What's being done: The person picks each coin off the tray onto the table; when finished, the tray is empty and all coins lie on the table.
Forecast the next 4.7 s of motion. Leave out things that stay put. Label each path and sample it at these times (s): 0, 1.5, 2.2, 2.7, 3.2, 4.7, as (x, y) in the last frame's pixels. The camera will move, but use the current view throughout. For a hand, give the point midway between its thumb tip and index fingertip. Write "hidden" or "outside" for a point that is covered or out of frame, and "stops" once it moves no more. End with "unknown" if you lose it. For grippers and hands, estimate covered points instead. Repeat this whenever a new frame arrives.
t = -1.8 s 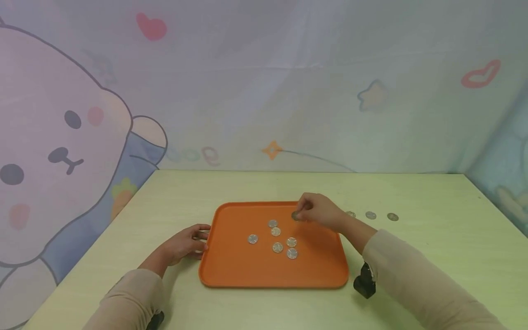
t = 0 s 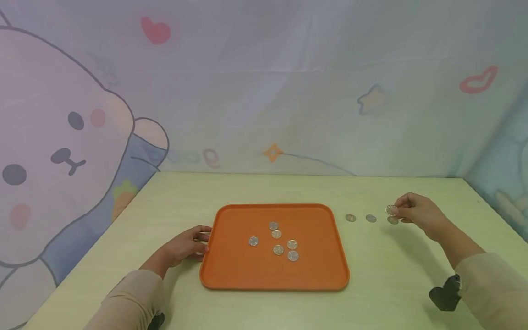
silver coin: (392, 210) (419, 219) (415, 222) stops
right hand: (383, 206) (408, 215) (407, 220) unknown

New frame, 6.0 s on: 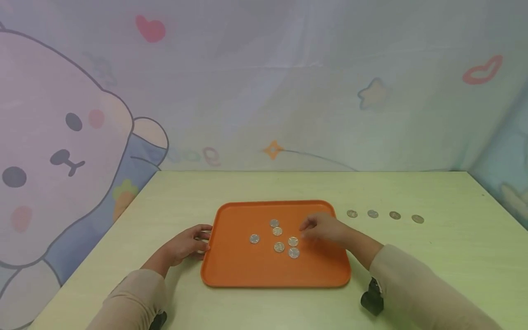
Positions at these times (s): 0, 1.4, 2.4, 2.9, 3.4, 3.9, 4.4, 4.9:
silver coin: (293, 241) (293, 241) (305, 238) (330, 231) (352, 229) (362, 235) stops
right hand: (297, 228) (290, 236) (302, 230) (325, 224) (346, 222) (355, 227) (353, 231) (352, 233)

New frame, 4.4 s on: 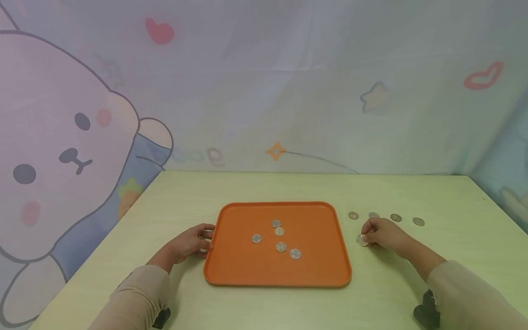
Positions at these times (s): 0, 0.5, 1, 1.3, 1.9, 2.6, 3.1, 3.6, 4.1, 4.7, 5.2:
silver coin: (295, 253) (295, 253) (295, 253) (295, 253) (295, 253) (295, 253) (294, 253) (294, 254) (295, 256) (300, 254) (317, 249)
right hand: (354, 233) (353, 234) (350, 231) (343, 228) (319, 230) (298, 242) (292, 246) (292, 248) (294, 248) (298, 245) (314, 242)

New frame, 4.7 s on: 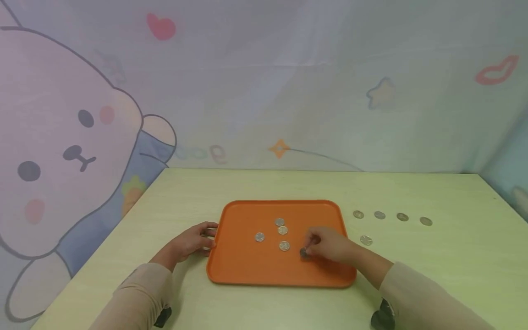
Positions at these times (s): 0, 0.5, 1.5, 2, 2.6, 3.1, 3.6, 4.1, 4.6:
silver coin: (304, 253) (322, 248) (376, 234) (388, 236) (388, 240) stops
right hand: (302, 244) (318, 241) (367, 228) (379, 228) (380, 232) (379, 233) (379, 232) (365, 224) (340, 217)

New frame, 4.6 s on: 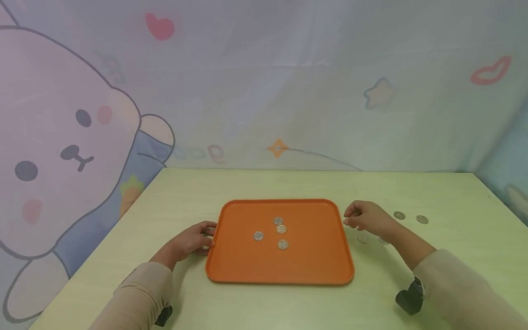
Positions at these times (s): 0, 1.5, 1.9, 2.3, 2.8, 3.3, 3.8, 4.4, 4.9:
right hand: (338, 216) (285, 211) (278, 213) (274, 216) (274, 217) (274, 218) (281, 218) stops

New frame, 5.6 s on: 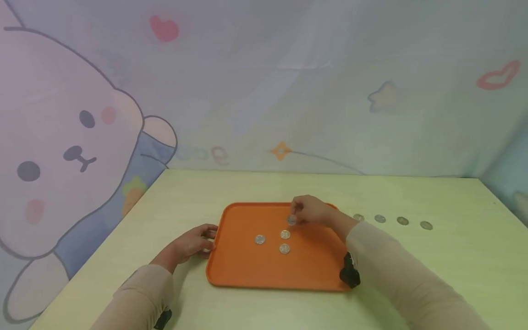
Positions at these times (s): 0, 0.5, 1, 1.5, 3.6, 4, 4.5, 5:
silver coin: (292, 220) (309, 221) (338, 224) (371, 229) (414, 245) stops
right hand: (290, 214) (306, 215) (332, 217) (364, 221) (399, 233) (376, 221) (344, 222) (316, 223)

